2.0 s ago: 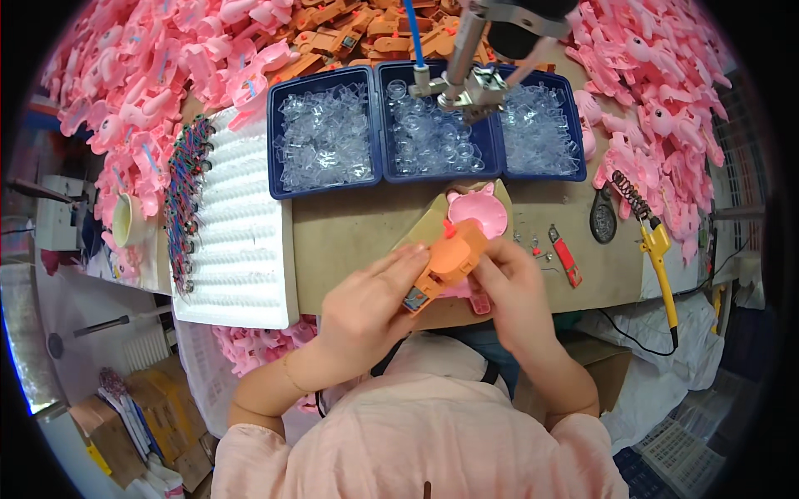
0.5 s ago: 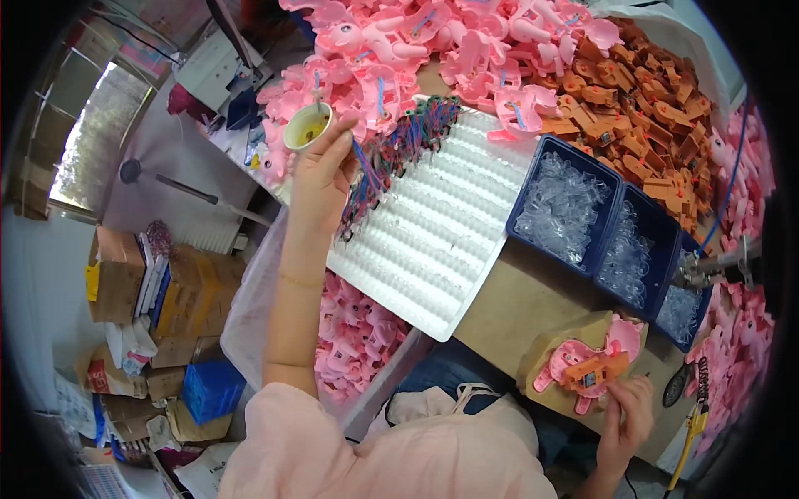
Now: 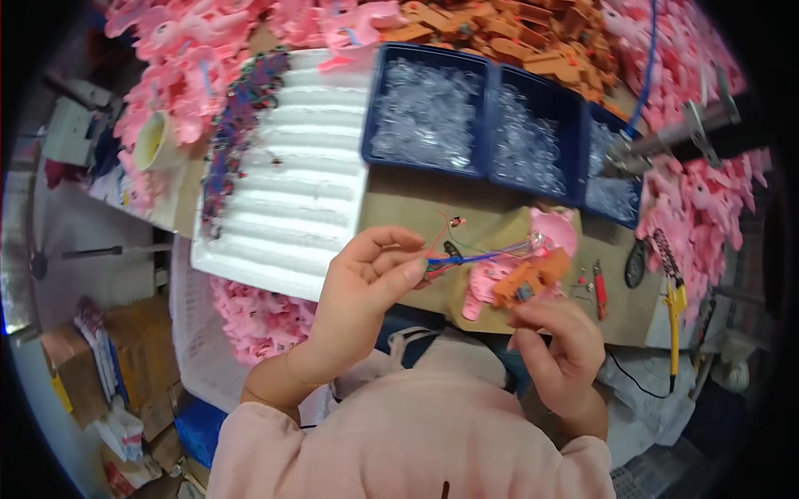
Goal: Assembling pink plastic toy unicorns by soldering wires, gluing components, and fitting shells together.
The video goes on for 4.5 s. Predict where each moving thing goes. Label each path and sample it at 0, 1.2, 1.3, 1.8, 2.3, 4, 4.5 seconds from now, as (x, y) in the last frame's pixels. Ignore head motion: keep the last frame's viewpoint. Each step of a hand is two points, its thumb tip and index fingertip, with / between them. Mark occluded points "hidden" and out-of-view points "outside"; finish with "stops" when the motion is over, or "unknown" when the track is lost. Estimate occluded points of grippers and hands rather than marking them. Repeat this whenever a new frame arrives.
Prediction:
multicolored wire harness with speaker: (459, 259) (489, 337) (488, 333) (505, 329) (429, 240) (470, 268) (471, 269)
yellow soldering iron: (675, 302) (675, 302) (675, 302) (675, 302) (675, 302) (609, 381) (551, 389)
left hand: (413, 264)/(416, 241) (482, 307)/(476, 305) (484, 304)/(476, 303) (485, 348)/(478, 346) (411, 269)/(419, 257) (493, 308)/(493, 302) (495, 308)/(493, 304)
right hand: (516, 334)/(510, 317) (499, 320)/(497, 298) (519, 301)/(512, 286) (508, 292)/(504, 287) (597, 278)/(601, 251) (598, 421)/(639, 387) (522, 426)/(560, 406)

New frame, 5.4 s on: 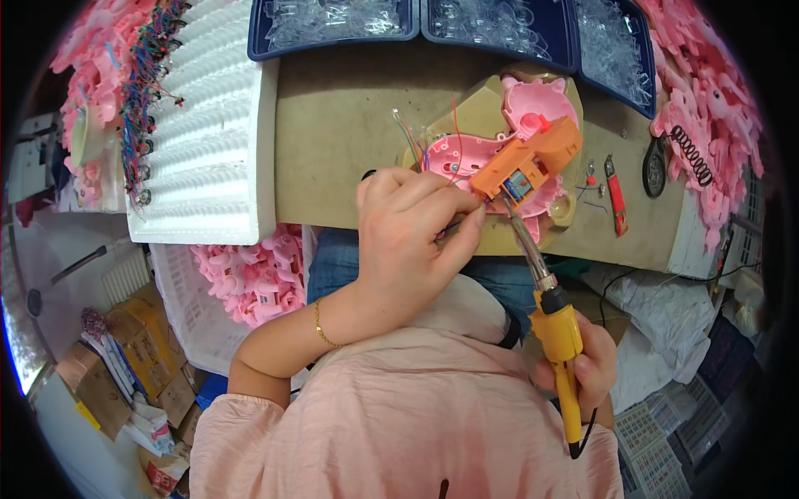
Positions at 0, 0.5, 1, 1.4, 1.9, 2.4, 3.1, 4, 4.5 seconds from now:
multicolored wire harness with speaker: (422, 162) (425, 163) (438, 136) (437, 135) (434, 133) (431, 131) (425, 155) stops
yellow soldering iron: (557, 331) (602, 323) (612, 302) (592, 311) (583, 309) (587, 308) (606, 311) (580, 317) (573, 319)
left hand: (472, 217)/(469, 214) (468, 216)/(469, 206) (470, 199)/(471, 183) (469, 198)/(478, 183) (476, 201)/(475, 186) (468, 198)/(476, 180) (467, 215)/(478, 197) (471, 215)/(477, 201) (469, 218)/(478, 204)
right hand: (537, 365)/(555, 311) (578, 377)/(626, 328) (596, 362)/(657, 315) (576, 368)/(633, 326) (573, 372)/(615, 326) (569, 372)/(631, 321) (594, 376)/(648, 324) (569, 382)/(623, 327) (573, 374)/(617, 309)

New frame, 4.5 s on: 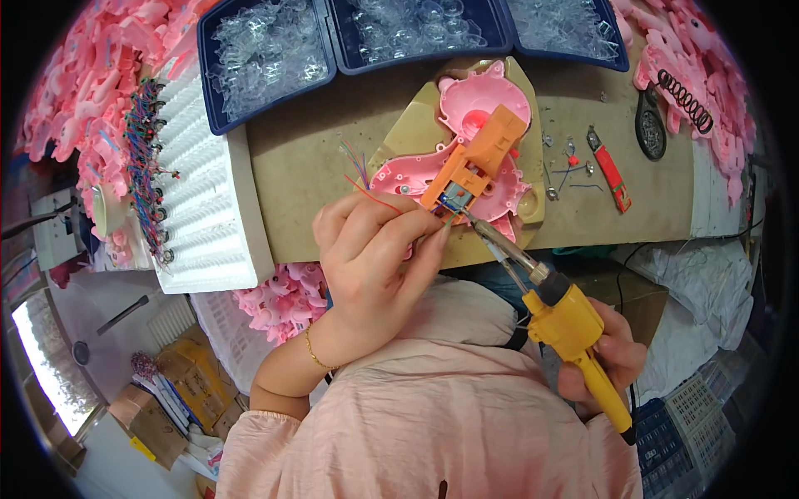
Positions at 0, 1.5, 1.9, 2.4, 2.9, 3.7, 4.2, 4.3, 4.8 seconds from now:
orange plastic battery module: (476, 162) (421, 170) (425, 152) stops
multicolored wire harness with speaker: (368, 187) (380, 221) (393, 228) (392, 230) (392, 231) (392, 223) (381, 215) (379, 213) (370, 206)
yellow soldering iron: (566, 319) (676, 234) (630, 270) (578, 292) (554, 301) (637, 247) (755, 230) (735, 176) (718, 162)
left hand: (433, 234)/(430, 222) (407, 161)/(407, 145) (438, 213)/(437, 202) (428, 206)/(427, 199) (434, 207)/(432, 198) (438, 202)/(432, 194) (395, 214)/(392, 208) (386, 204)/(384, 191) (365, 213)/(359, 199)
right hand: (566, 380)/(605, 306) (677, 270)/(682, 226) (619, 358)/(654, 280) (555, 355)/(608, 303) (568, 349)/(548, 285) (663, 314)/(663, 241) (745, 252)/(757, 230) (734, 204)/(745, 186) (493, 145)/(486, 125)

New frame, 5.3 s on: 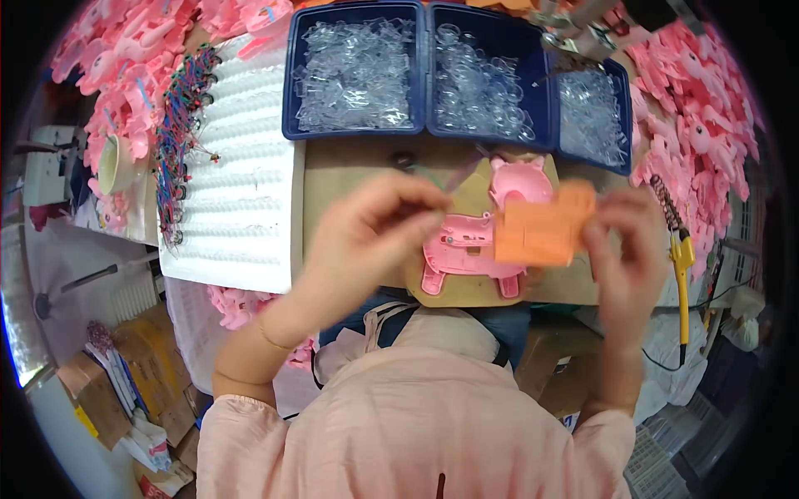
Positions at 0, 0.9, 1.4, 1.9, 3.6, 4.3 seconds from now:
orange plastic battery module: (543, 230) (459, 280) stops
multicolored wire harness with speaker: (454, 187) (462, 187) (456, 198) (454, 198) (490, 210) (487, 221)
left hand: (431, 220)/(437, 197) (426, 254)/(420, 242) (409, 294)/(425, 262) (404, 272)/(420, 240) (482, 221)/(471, 209) (476, 229)/(479, 201)
right hand: (582, 226)/(592, 222) (457, 258)/(452, 243) (463, 254)/(465, 248) (502, 237)/(502, 209) (526, 211)/(524, 200) (530, 269)/(528, 257)

